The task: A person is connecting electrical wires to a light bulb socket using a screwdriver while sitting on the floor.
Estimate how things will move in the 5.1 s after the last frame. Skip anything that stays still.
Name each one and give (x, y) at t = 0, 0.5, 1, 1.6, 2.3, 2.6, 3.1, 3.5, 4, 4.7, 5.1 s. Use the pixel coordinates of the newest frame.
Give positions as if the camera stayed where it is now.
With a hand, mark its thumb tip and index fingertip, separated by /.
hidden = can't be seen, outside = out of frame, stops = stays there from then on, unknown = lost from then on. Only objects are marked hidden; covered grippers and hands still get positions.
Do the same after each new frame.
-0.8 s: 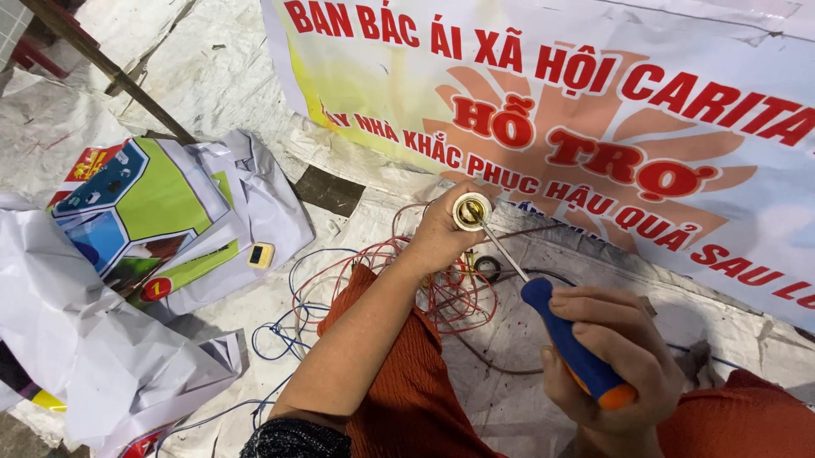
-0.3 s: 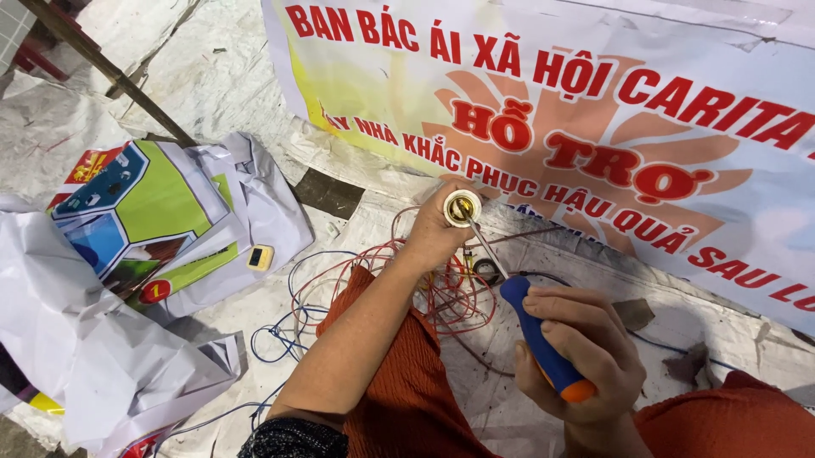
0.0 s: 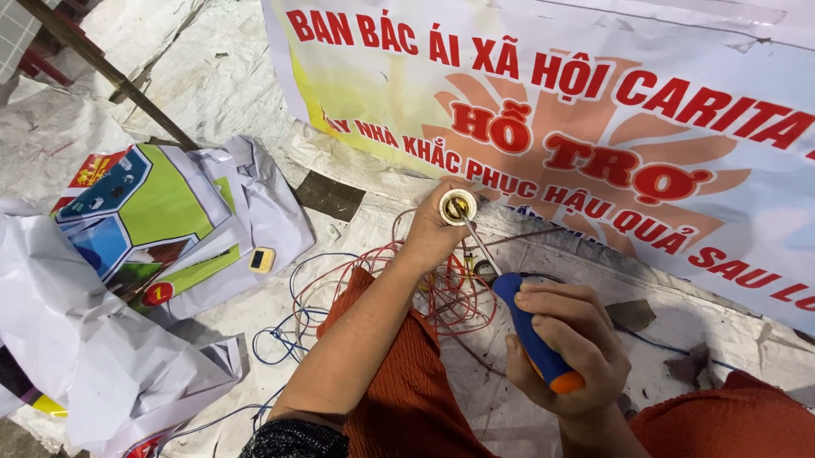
blue and orange screwdriver: (511, 290) (501, 284) (542, 300) (534, 287) (529, 291) (534, 296) (529, 297) (531, 300) (582, 316) (579, 309) (596, 303)
white light bulb socket: (457, 206) (451, 204) (456, 203) (462, 207) (468, 211) (472, 213) (471, 212) (473, 213) (469, 223) (475, 238) (479, 250)
left hand: (470, 233)/(473, 196) (468, 225)/(468, 185) (471, 229)/(473, 194) (471, 234)/(475, 198) (473, 238)/(479, 196) (475, 240)/(488, 199) (485, 242)/(486, 201) (484, 242)/(489, 203) (481, 247)/(485, 220) (487, 256)/(490, 237) (485, 268)/(496, 248)
right hand: (509, 337)/(537, 327) (499, 329)/(526, 321) (542, 351)/(593, 338) (538, 331)/(580, 319) (528, 336)/(567, 326) (532, 341)/(575, 333) (530, 346)/(571, 335) (528, 348)/(572, 339) (608, 365)/(667, 359) (605, 350)/(671, 337) (645, 328)/(706, 317)

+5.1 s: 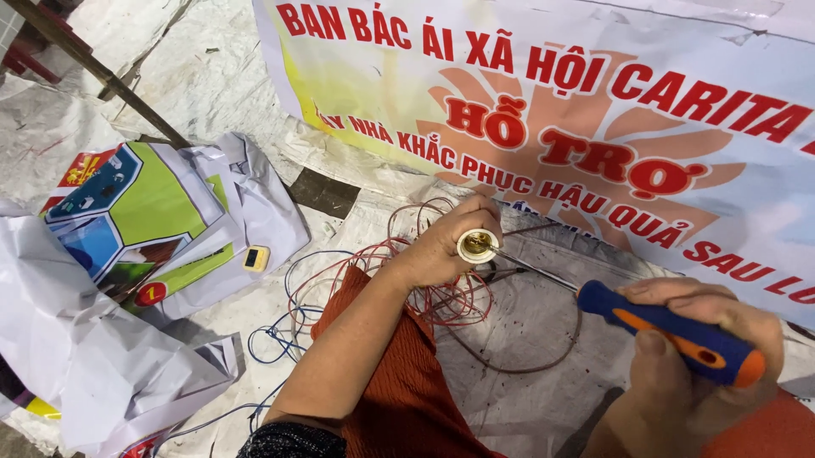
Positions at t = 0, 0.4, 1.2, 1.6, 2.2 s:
blue and orange screwdriver: (599, 299) (609, 297) (628, 314) (597, 344) (548, 351)
right hand: (648, 325)/(710, 313) (663, 316)/(720, 300) (773, 392)/(741, 350) (679, 430)/(685, 417) (573, 447)/(588, 444)

